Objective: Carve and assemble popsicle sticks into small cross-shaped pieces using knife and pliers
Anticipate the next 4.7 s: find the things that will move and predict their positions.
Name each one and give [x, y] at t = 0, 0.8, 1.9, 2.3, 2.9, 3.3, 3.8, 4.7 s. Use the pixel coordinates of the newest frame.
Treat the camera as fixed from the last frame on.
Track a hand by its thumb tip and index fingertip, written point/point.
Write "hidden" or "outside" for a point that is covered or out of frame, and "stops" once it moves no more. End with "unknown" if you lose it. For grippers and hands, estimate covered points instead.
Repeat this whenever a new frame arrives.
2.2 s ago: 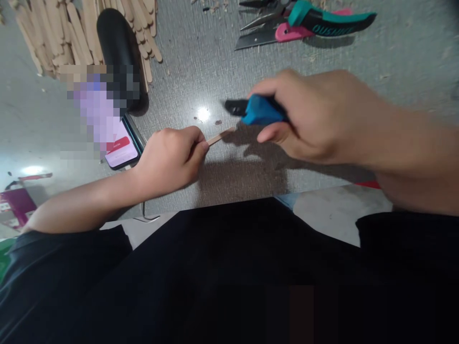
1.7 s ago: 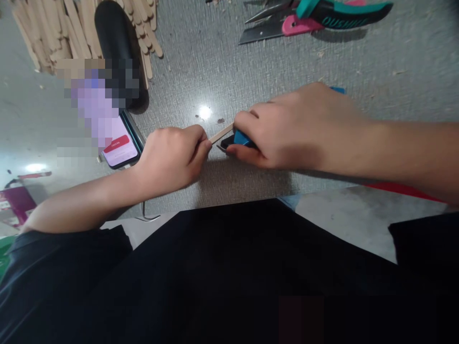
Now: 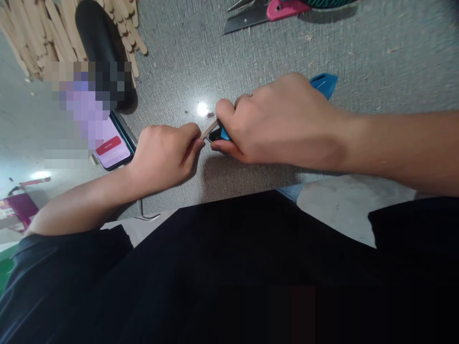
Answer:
blue utility knife: [229, 131] [228, 129] [229, 127] [229, 128] [230, 127] [228, 127] [243, 97] [279, 55]
wooden popsicle stick: [208, 130] [207, 129] [207, 127] [207, 129] [207, 130] [206, 129] [205, 120] [159, 71]
left hand: [197, 141]/[191, 152] [196, 141]/[191, 152] [195, 141]/[187, 155] [196, 142]/[185, 154] [197, 142]/[184, 153] [197, 142]/[185, 153] [198, 135]/[191, 148] [211, 84]/[198, 110]
right hand: [210, 143]/[228, 117] [216, 140]/[227, 117] [214, 135]/[224, 113] [214, 141]/[238, 126] [215, 140]/[239, 130] [217, 135]/[236, 132] [208, 121]/[225, 106] unknown

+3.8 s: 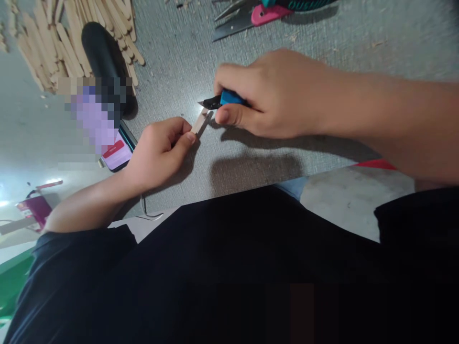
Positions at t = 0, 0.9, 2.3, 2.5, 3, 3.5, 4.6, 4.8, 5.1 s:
blue utility knife: [234, 99] [243, 66] [231, 121] [233, 120] [233, 121] [236, 124] [255, 145] [255, 148] [262, 160]
wooden popsicle stick: [199, 122] [152, 83] [201, 105] [200, 103] [201, 100] [204, 101] [206, 100] [206, 100] [209, 103]
left hand: [194, 137]/[188, 148] [196, 91]/[190, 113] [210, 124]/[205, 137] [209, 120]/[205, 137] [212, 114]/[203, 137] [213, 118]/[206, 138] [211, 117]/[208, 134] [214, 116]/[207, 135] [218, 117]/[208, 137]
right hand: [202, 123]/[218, 109] [157, 121]/[210, 111] [208, 124]/[227, 134] [208, 124]/[228, 133] [209, 124]/[229, 132] [213, 128]/[229, 135] [202, 124]/[231, 137] [204, 126]/[229, 137] [210, 129]/[233, 137]

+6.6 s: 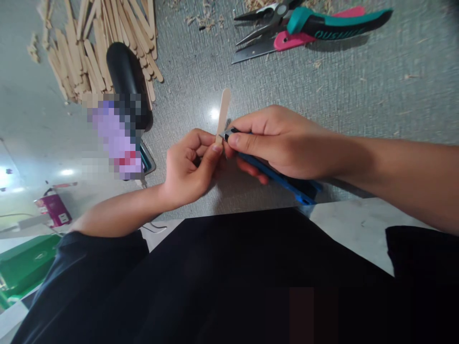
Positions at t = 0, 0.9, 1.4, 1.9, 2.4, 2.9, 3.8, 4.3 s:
blue utility knife: [269, 171] [267, 173] [265, 129] [241, 145] [239, 147] [238, 147] [311, 173] [390, 202]
wooden popsicle stick: [222, 118] [221, 121] [229, 147] [233, 147] stops
left hand: [227, 141]/[221, 159] [224, 139]/[218, 154] [221, 162]/[217, 152] [235, 186]/[226, 168] [222, 182]/[226, 179] [232, 185]/[231, 172] [224, 180]/[227, 165] [220, 176]/[223, 177]
right hand: [219, 143]/[236, 164] [223, 139]/[236, 159] [242, 133]/[272, 146] [241, 151]/[254, 161] [243, 152]/[256, 162] [242, 151]/[254, 163] [255, 151]/[264, 158] [262, 153]/[271, 167]

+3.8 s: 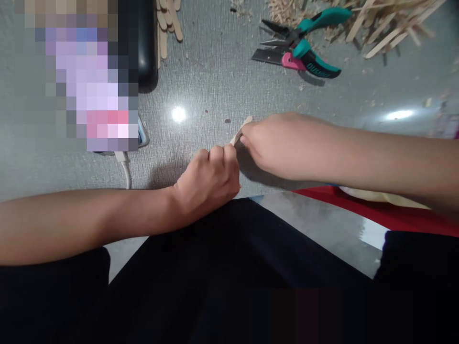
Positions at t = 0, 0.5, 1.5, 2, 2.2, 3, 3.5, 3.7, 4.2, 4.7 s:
blue utility knife: [302, 162] [345, 181] [243, 139] [242, 141] [242, 142] [240, 146] [239, 151] [239, 151] [236, 144] [237, 146]
left hand: [224, 166]/[224, 153] [222, 161]/[218, 165] [225, 167]/[218, 169] [227, 166]/[219, 168] [232, 167]/[220, 168] [226, 158]/[219, 166] [227, 158]/[220, 166] [227, 157]/[220, 166] [223, 161]/[220, 171] [224, 159]/[219, 173]
right hand: [250, 143]/[253, 152] [256, 146]/[261, 159] [245, 142]/[248, 156] [247, 145]/[253, 158] [250, 150]/[252, 160] [241, 147]/[244, 161] [239, 147]/[244, 159] [238, 148]/[243, 158] [256, 162]/[249, 167] [247, 156]/[242, 160]

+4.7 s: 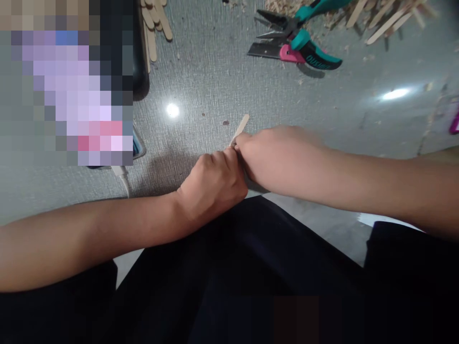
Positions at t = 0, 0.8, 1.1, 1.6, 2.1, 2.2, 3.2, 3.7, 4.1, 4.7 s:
blue utility knife: [236, 146] [238, 151] [238, 152] [237, 147] hidden hidden [276, 156] [268, 150] [270, 162] [277, 180]
wooden popsicle stick: [240, 130] [242, 133] [241, 134] [242, 133] [242, 127] [243, 128] [239, 97] [244, 99] [245, 97] [239, 105]
left hand: [223, 164]/[220, 176] [228, 158]/[220, 173] [228, 160]/[222, 172] [226, 165]/[220, 175] [231, 174]/[218, 177] [233, 171]/[221, 172] [239, 115]/[234, 125] [249, 118]/[232, 133] [256, 116]/[232, 133] [234, 129]/[227, 141]
right hand: [247, 157]/[241, 160] [243, 150]/[246, 157] [244, 151]/[247, 159] [257, 161]/[253, 166] [234, 162]/[240, 162] [240, 160]/[244, 160] [237, 113]/[249, 135] [236, 122]/[255, 140] [234, 120]/[253, 142] [231, 126]/[250, 143]

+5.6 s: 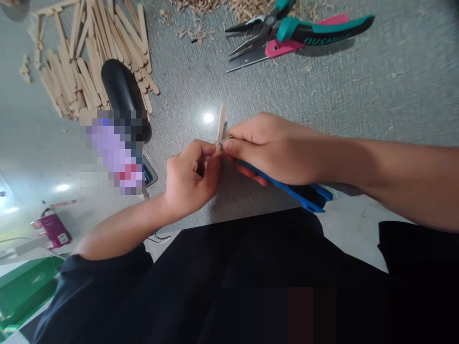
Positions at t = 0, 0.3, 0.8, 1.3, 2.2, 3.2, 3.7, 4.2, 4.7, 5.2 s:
blue utility knife: [276, 182] [276, 174] [272, 171] [268, 176] [279, 189] [272, 172] [273, 177] [274, 176] [271, 173] [272, 167]
wooden popsicle stick: [220, 130] [219, 123] [217, 121] [216, 123] [222, 133] [219, 125] [222, 125] [219, 125] [220, 123] [223, 127]
left hand: [225, 149]/[218, 162] [231, 147]/[219, 162] [233, 144]/[227, 162] [230, 142]/[225, 165] [226, 155]/[218, 175] [232, 149]/[223, 170] [231, 150]/[226, 166] [232, 150]/[224, 170] [233, 147]/[225, 167] [236, 152]/[227, 172]
right hand: [218, 148]/[244, 172] [215, 146]/[245, 170] [205, 143]/[235, 163] [215, 146]/[232, 168] [220, 151]/[246, 167] [210, 148]/[237, 165] [219, 147]/[237, 167] [205, 146]/[233, 166] [212, 143]/[237, 162] [219, 130]/[235, 156]

